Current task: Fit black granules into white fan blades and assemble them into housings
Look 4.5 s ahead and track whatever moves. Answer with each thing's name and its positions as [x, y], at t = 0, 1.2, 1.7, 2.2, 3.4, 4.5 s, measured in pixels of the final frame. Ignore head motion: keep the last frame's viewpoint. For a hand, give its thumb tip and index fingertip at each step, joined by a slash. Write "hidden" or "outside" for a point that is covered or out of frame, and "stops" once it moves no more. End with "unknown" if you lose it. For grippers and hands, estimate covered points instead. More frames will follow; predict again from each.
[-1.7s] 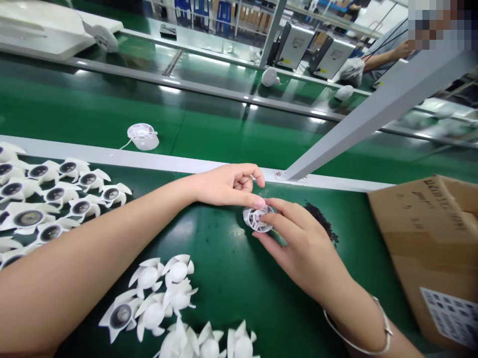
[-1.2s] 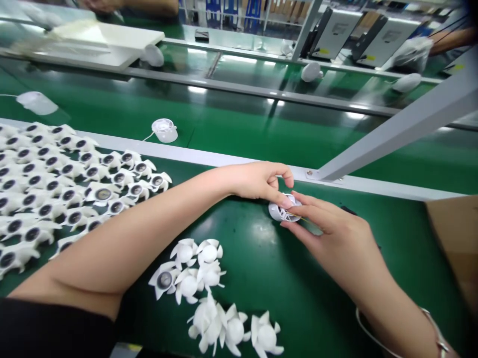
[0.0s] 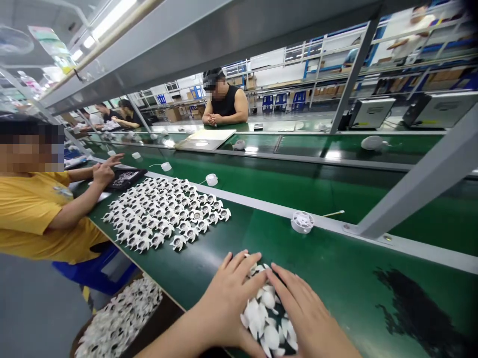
white fan blade: hidden hidden hidden hidden [304, 234] [303, 249]
left hand: outside/[270, 272] [307, 224]/[299, 227] unknown

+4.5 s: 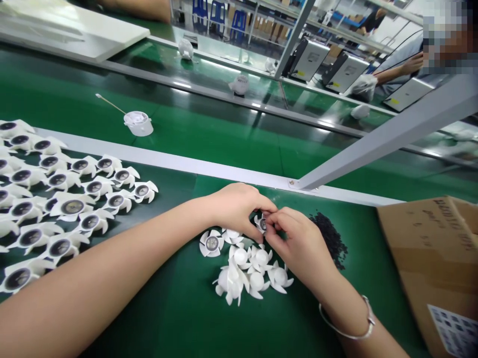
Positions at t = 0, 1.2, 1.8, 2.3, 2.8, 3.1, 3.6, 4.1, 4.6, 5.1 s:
white fan blade: [261, 223] [267, 213] stops
white fan blade: [260, 259] [260, 259] [278, 217] [268, 239] stops
left hand: [261, 241]/[270, 223] [273, 255]/[282, 235] [290, 245]/[285, 258] [269, 256]/[277, 235] [267, 253]/[269, 239] [281, 267]/[287, 235] [281, 295]/[297, 297] [295, 295]/[292, 289] [286, 296]/[273, 268] [285, 293]/[272, 268]
right hand: [270, 226]/[267, 229] [321, 236]/[317, 241] [318, 243]/[316, 253] [290, 247]/[290, 252] [276, 242]/[273, 246] [321, 240]/[313, 238] [327, 249]/[322, 254] [320, 244]/[322, 255] [328, 247]/[323, 251] [318, 243]/[320, 254]

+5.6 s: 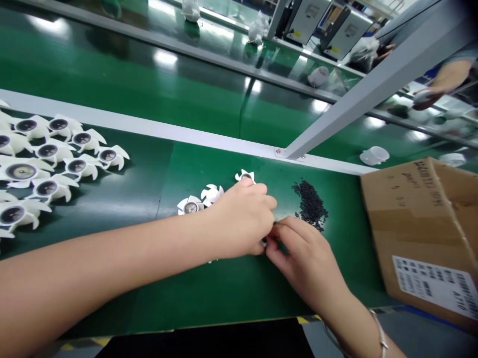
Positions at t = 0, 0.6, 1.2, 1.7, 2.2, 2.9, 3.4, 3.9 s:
white fan blade: [212, 194] [212, 194] [212, 194] [214, 194] [215, 170] [219, 187] [221, 184] [222, 183]
left hand: [263, 242]/[252, 232] [285, 245]/[286, 189] [207, 227]/[212, 218] [217, 203]/[213, 187] [201, 173]/[205, 179] [216, 189]/[220, 182] stops
right hand: [270, 236]/[270, 243] [322, 230]/[320, 225] [302, 215]/[298, 221] [302, 214]/[296, 217] [299, 209]/[299, 218] [222, 184]/[225, 190] [225, 189]/[228, 195] unknown

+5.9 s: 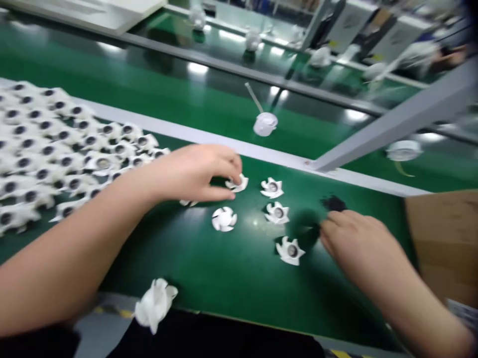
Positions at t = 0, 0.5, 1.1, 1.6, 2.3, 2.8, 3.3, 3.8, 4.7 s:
white round housing with wire: [403, 150] [403, 150] [403, 150] [403, 150] [403, 150] [403, 150] [302, 115] [225, 175] [228, 177]
white fan blade: [157, 301] [151, 290] [108, 351] hidden hidden hidden hidden hidden [214, 169]
left hand: [233, 195]/[236, 188] [162, 284]/[166, 269] [133, 326]/[143, 314] [233, 190]/[227, 185] [234, 187]/[228, 189] [235, 188]/[231, 184] [239, 197]/[231, 177] [237, 200]/[228, 164] [234, 174]/[226, 168]

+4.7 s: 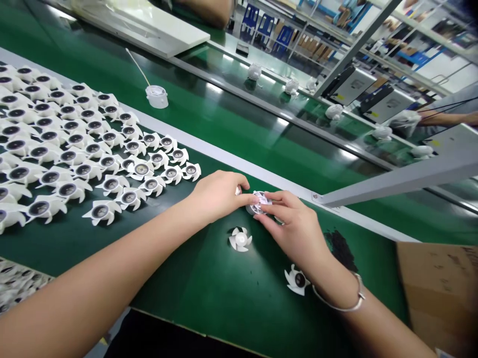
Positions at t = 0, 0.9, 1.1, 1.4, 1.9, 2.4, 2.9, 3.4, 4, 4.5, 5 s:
white round housing with wire: [258, 203] [281, 143] stops
white fan blade: [238, 190] [263, 210] [263, 210] [262, 203] [262, 210] [262, 210] [262, 210] [261, 212] [260, 211] [271, 227] [271, 227]
white fan blade: hidden [263, 221] [262, 224] [245, 211] [236, 201] stops
left hand: [259, 199]/[248, 190] [275, 224]/[274, 206] [271, 226]/[274, 211] [249, 220]/[270, 196] [248, 257]/[255, 249] [240, 240]/[261, 239] [258, 219]/[260, 209] [265, 216]/[263, 207] [261, 213]/[261, 208] [263, 245]/[271, 209] [248, 243]/[259, 202]
right hand: [262, 214]/[255, 209] [275, 230]/[266, 210] [276, 235]/[270, 216] [273, 208]/[268, 204] [334, 219]/[326, 207] [344, 271]/[338, 267] [339, 265]/[334, 264] [269, 211]/[269, 215] [272, 219]/[265, 223] [342, 262]/[336, 260] [335, 259]/[335, 271]

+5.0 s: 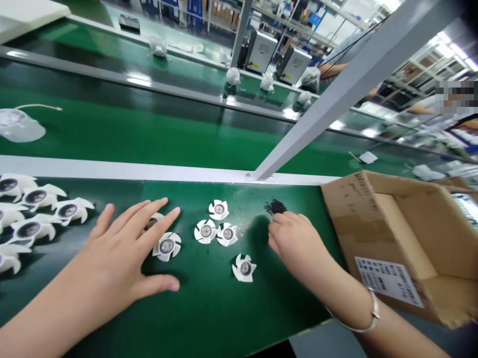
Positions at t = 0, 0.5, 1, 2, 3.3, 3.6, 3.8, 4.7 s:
white fan blade: [167, 246] [173, 240] [167, 244] [179, 242] stops
white fan blade: [153, 223] hidden hidden [158, 233] [143, 236] [157, 232] stops
left hand: [178, 267]/[179, 214] [180, 255]/[181, 231] [175, 249]/[177, 236] [167, 254]/[175, 217] [150, 242]/[164, 224] [159, 249]/[165, 213] [159, 252]/[160, 207] [136, 268]/[153, 227]
right hand: [274, 230]/[277, 242] [208, 234]/[208, 242] [170, 245]/[178, 247] [279, 250]/[275, 249] [149, 244]/[159, 248] [253, 220]/[252, 215] [285, 243]/[284, 243] [224, 235]/[225, 239]

